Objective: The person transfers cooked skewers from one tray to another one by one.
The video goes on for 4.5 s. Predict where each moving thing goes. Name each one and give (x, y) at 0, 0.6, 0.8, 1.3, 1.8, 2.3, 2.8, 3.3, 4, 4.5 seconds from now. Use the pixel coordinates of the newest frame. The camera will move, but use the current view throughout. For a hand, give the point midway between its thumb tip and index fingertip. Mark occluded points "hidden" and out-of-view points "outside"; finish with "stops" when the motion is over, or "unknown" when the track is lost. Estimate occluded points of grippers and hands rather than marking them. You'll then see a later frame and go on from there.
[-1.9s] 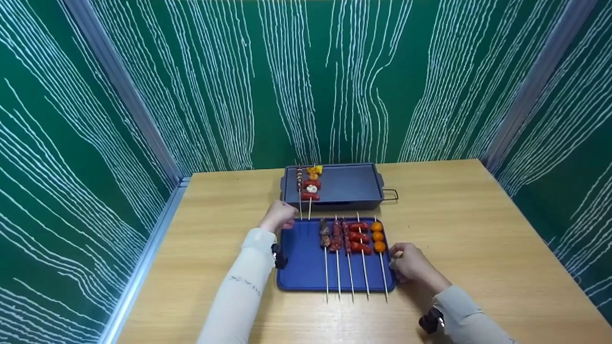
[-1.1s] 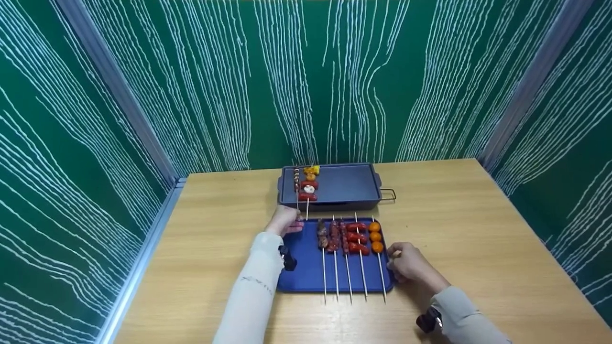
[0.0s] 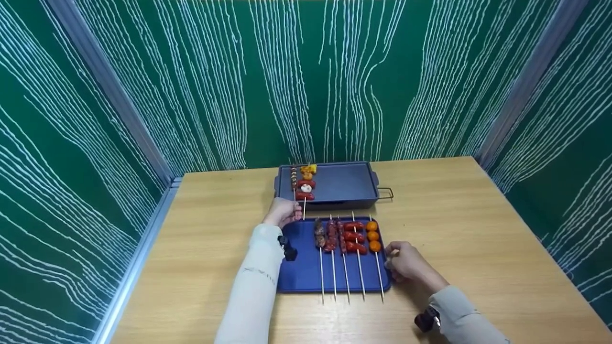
thin skewer with small red and white pieces: (294, 186) (292, 181) (292, 181) (290, 181) (285, 189) (282, 200) (285, 218) (290, 237) (303, 246) (307, 246)
left hand: (312, 200) (308, 202) (306, 205) (306, 207) (303, 217) (300, 232) (299, 252) (303, 272) (317, 278) (322, 274)

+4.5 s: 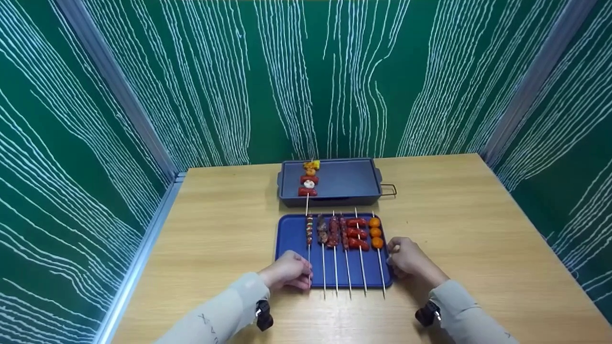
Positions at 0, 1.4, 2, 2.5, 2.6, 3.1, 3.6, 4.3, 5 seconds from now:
left hand: (324, 270) (325, 225) (323, 208) (319, 206) (319, 204) (320, 202) (319, 200) (327, 200) (325, 201)

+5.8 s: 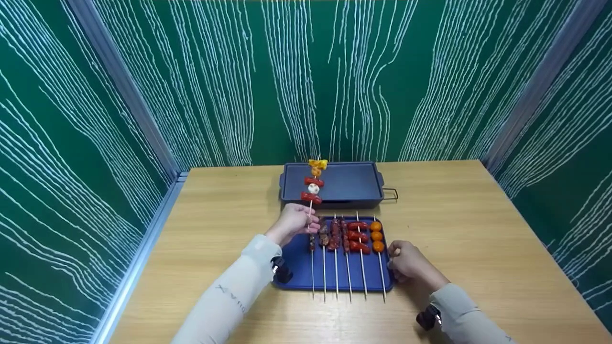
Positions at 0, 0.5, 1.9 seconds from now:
mixed skewer with sausages, mushroom and yellow pieces: (314, 189) (310, 203) (297, 248)
left hand: (326, 217) (322, 233) (311, 280)

